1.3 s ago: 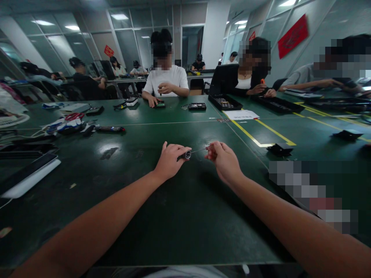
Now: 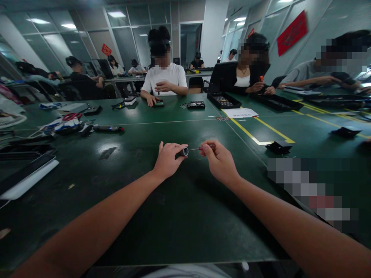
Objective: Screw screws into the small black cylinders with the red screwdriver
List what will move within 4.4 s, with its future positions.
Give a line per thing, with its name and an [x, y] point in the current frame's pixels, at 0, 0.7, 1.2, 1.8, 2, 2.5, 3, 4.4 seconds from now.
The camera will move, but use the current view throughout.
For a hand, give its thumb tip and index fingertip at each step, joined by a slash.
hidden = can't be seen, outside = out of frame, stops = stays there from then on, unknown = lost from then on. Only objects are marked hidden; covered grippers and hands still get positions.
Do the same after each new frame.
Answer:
small black cylinder with silver rim: [183, 153] [182, 155] [182, 154] [181, 152] [178, 148] [177, 143] [184, 149] hidden
red screwdriver: [201, 148] [202, 148] [204, 148] [207, 148] [208, 146] [209, 145] [209, 146] [204, 149]
left hand: [185, 156]/[188, 147] [182, 155]/[188, 148] [183, 155]/[188, 149] [183, 155]/[186, 147] [182, 151]/[182, 144] [186, 147]/[185, 146] [191, 155]/[190, 154] unknown
right hand: [203, 145]/[201, 147] [207, 142]/[204, 146] [209, 141]/[206, 146] [212, 140]/[209, 146] [213, 139]/[210, 144] [215, 138]/[211, 143] [213, 139]/[209, 144] [207, 142]/[205, 148]

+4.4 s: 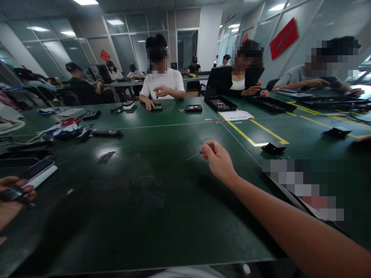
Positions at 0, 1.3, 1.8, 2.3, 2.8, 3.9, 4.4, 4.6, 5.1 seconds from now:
small black cylinder with silver rim: hidden hidden hidden [34, 187] [145, 150] [176, 155] stops
right hand: [204, 144]/[202, 151] [201, 146]/[200, 152] [201, 146]/[200, 152] [200, 147]/[199, 152] [202, 145]/[200, 150] [198, 149]/[197, 147] [200, 148]/[199, 147] [199, 150]/[198, 148] [200, 149]/[193, 154]

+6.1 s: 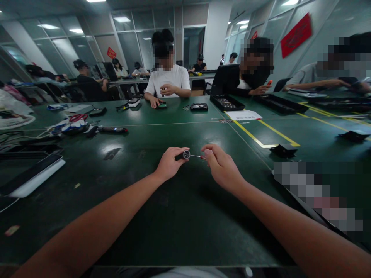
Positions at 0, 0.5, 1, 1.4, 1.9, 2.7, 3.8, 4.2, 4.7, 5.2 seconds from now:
red screwdriver: [203, 158] [207, 151] [207, 151] [202, 154] [203, 151] [203, 153] [202, 154] [204, 151] stops
right hand: [206, 151]/[202, 153] [211, 143]/[209, 150] [211, 143]/[209, 148] [203, 151]/[201, 151] [205, 148]/[203, 150] [205, 149]/[203, 151] [204, 150]/[202, 151] [207, 148]/[204, 150] [209, 148]/[204, 149] [208, 146]/[206, 148]

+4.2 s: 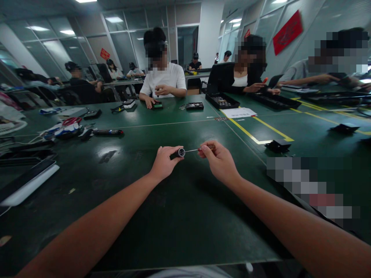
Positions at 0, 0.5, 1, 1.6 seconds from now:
small round metal insert: [182, 153] [183, 153] [181, 153] [189, 159]
right hand: [202, 146]/[200, 148] [204, 146]/[199, 148] [203, 145]/[202, 146] [212, 139]/[209, 145]

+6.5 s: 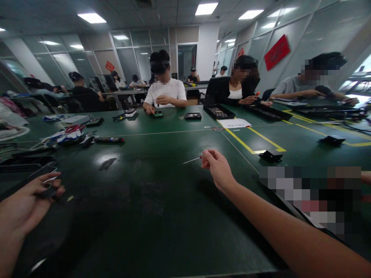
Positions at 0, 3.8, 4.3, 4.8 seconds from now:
small black cylinder with silver rim: [48, 192] [184, 166] [185, 165] [182, 159]
red screwdriver: [201, 157] hidden hidden [225, 142]
small round metal insert: hidden [187, 166] [187, 166] [185, 158]
left hand: [65, 185]/[67, 174] [184, 168]/[190, 163] [185, 167]/[189, 162] [185, 164]/[188, 155]

